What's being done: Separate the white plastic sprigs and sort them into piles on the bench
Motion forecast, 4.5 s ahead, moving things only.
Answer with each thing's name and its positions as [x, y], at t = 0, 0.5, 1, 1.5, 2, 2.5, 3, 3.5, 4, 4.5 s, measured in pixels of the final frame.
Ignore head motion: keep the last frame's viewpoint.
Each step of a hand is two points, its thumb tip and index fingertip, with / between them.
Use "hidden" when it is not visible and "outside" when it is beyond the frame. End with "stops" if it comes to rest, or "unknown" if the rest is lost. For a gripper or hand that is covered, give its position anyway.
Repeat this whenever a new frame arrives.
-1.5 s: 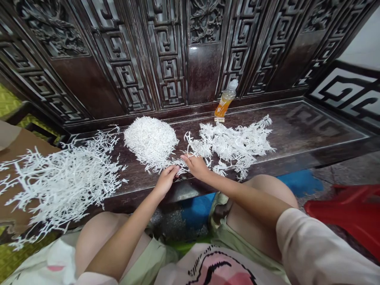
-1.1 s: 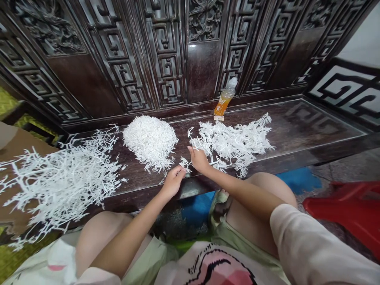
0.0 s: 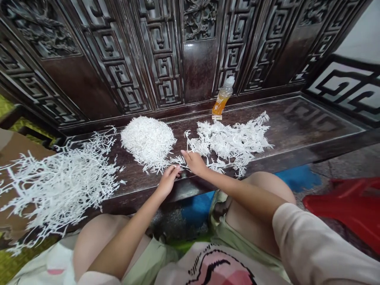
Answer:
white plastic sprig bunch: [183, 160] [185, 163] [193, 148] [184, 162] stops
left hand: [180, 167]/[182, 169] [183, 171]/[182, 176] [177, 175]/[179, 180] [178, 169]/[182, 172] [185, 172]/[184, 172] [177, 167]/[182, 173] [183, 175]/[182, 184] [160, 163]/[160, 159] [180, 168]/[178, 170] [181, 170]/[181, 167]
right hand: [182, 150]/[186, 162] [186, 146]/[188, 156] [196, 141]/[198, 152] [185, 150]/[191, 163] [183, 151]/[187, 165] [186, 149]/[189, 162] [192, 146]/[192, 155] [182, 151]/[187, 162] [179, 157]/[182, 165] [180, 157]/[183, 161]

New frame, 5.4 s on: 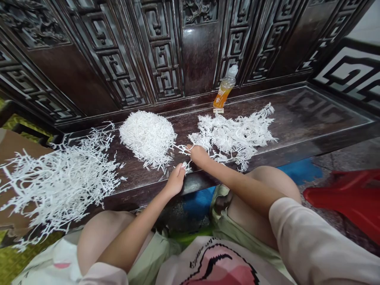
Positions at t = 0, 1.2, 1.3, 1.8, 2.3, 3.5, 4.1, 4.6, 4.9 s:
left hand: [184, 167]/[185, 173] [181, 164]/[180, 168] [182, 165]/[181, 169] [182, 163]/[181, 170] [161, 162]/[163, 169] [185, 165]/[182, 174] [184, 166]/[183, 170] [178, 171]/[179, 174] [167, 157]/[167, 155]
right hand: [185, 148]/[188, 149] [179, 152]/[183, 158] [180, 151]/[185, 157] [185, 148]/[188, 149] unknown

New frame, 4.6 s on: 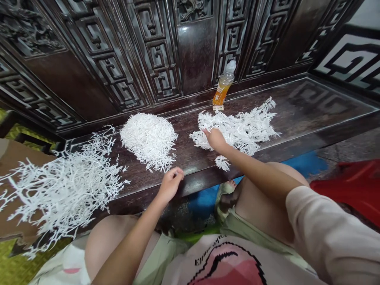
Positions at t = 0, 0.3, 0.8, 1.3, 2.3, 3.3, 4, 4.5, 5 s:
white plastic sprig bunch: [187, 153] [185, 153] [185, 158] [187, 158] [200, 140] [186, 158] [185, 157] [184, 158] [182, 159]
left hand: [181, 172]/[182, 174] [169, 158]/[169, 155] [187, 167]/[186, 171] [188, 169]/[189, 171] [161, 165]/[163, 168] [185, 166]/[184, 170] [181, 164]/[179, 174] [150, 156]/[152, 163] [168, 160]/[165, 166]

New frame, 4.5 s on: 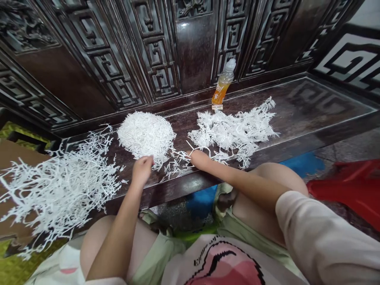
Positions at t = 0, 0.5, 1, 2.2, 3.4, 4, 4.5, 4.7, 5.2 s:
white plastic sprig bunch: [182, 158] [180, 159] [180, 159] [183, 158] [196, 140] stops
left hand: [147, 156]/[150, 163] [165, 160]/[163, 166] [167, 160]/[165, 161] [184, 166]/[185, 170] [184, 170]/[185, 161] [172, 153]/[171, 143] [193, 163]/[192, 151] [179, 149]/[178, 139] [171, 161]/[168, 163]
right hand: [189, 155]/[190, 155] [178, 156]/[183, 159] [176, 159]/[183, 161] [176, 160]/[181, 166] [196, 127]/[199, 141] [193, 128]/[195, 140] stops

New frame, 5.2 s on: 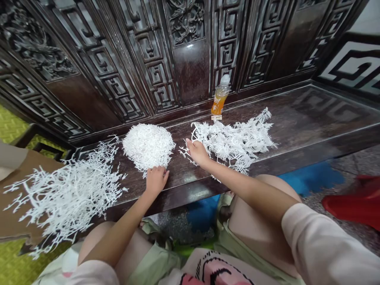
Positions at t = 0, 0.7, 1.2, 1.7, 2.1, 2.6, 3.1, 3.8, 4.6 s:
white plastic sprig bunch: [188, 151] [187, 155] [186, 155] [186, 155] [185, 158] [177, 173] [173, 174] [175, 159] [171, 165]
left hand: [168, 170]/[166, 172] [154, 172]/[153, 177] [156, 173]/[156, 176] [168, 176]/[167, 180] [161, 172]/[160, 176] [161, 172]/[160, 164] [167, 176]/[170, 174] [159, 173]/[171, 173] [150, 169]/[160, 177]
right hand: [186, 138]/[190, 150] [185, 142]/[190, 153] [184, 144]/[190, 154] [186, 144]/[189, 155] [183, 146]/[188, 157] [171, 172]/[180, 177] [162, 178]/[173, 185] [174, 145]/[172, 161] [178, 156]/[185, 165]

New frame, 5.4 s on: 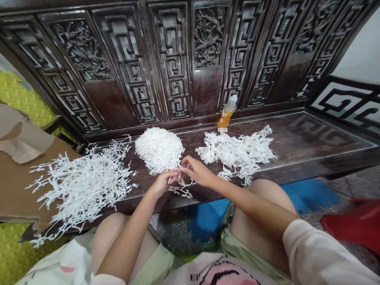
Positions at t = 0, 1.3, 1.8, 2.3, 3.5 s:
white plastic sprig bunch: [180, 183] [186, 185] [181, 184] [172, 176] [170, 174]
left hand: [177, 173]/[172, 183] [173, 166]/[166, 179] [170, 163]/[165, 177] [158, 157]/[154, 171] [163, 159]/[157, 174]
right hand: [180, 170]/[180, 167] [179, 171]/[178, 169] [178, 175]/[179, 178] [179, 168]/[183, 173] [174, 172]/[177, 179]

